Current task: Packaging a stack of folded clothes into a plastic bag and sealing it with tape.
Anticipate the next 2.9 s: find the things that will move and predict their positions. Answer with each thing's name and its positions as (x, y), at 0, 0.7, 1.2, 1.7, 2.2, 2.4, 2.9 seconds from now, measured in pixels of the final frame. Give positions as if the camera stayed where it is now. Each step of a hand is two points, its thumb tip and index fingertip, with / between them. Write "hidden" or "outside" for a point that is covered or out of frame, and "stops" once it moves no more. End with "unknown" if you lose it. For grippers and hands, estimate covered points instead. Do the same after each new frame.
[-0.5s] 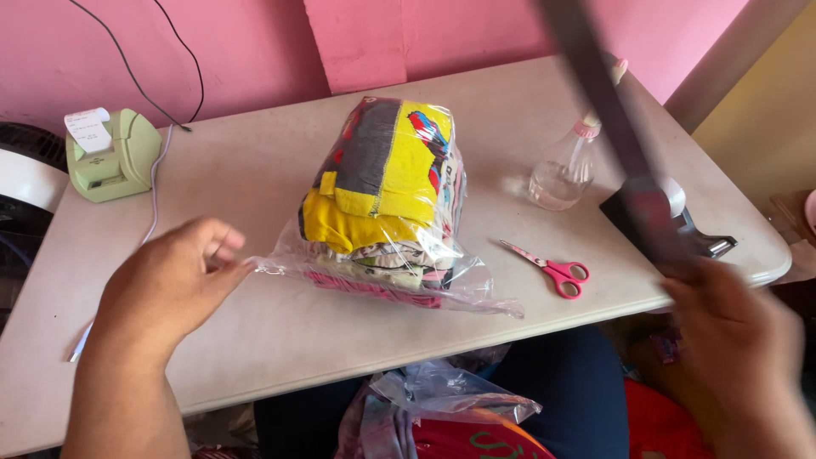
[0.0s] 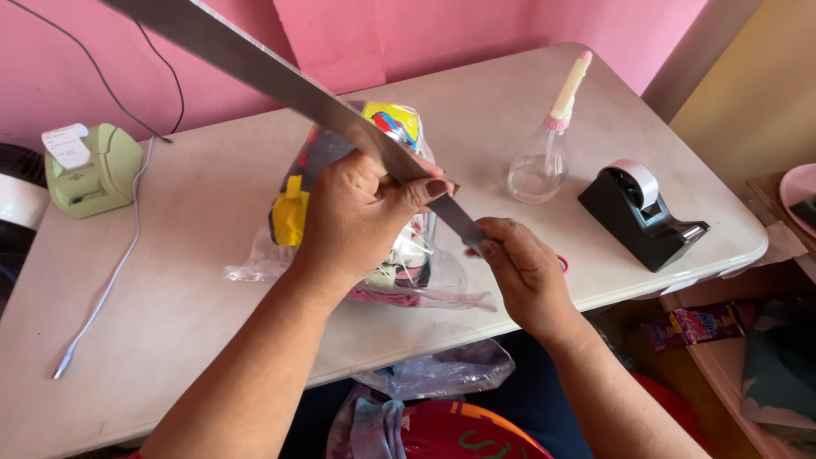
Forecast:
long metal ruler: (293, 87) (339, 107) (261, 131) (275, 127) (265, 145) (296, 132) (325, 136)
left hand: (443, 187)/(433, 177) (423, 244)/(420, 231) (431, 272)/(432, 266) (423, 262)/(408, 250) (412, 252)/(398, 234) (408, 228)/(398, 205) (391, 230)/(360, 192)
right hand: (487, 247)/(480, 230) (465, 305)/(470, 296) (457, 300)/(475, 280) (446, 297)/(437, 285) (433, 326)/(437, 294) (422, 324)/(430, 292) (435, 314)/(436, 297)

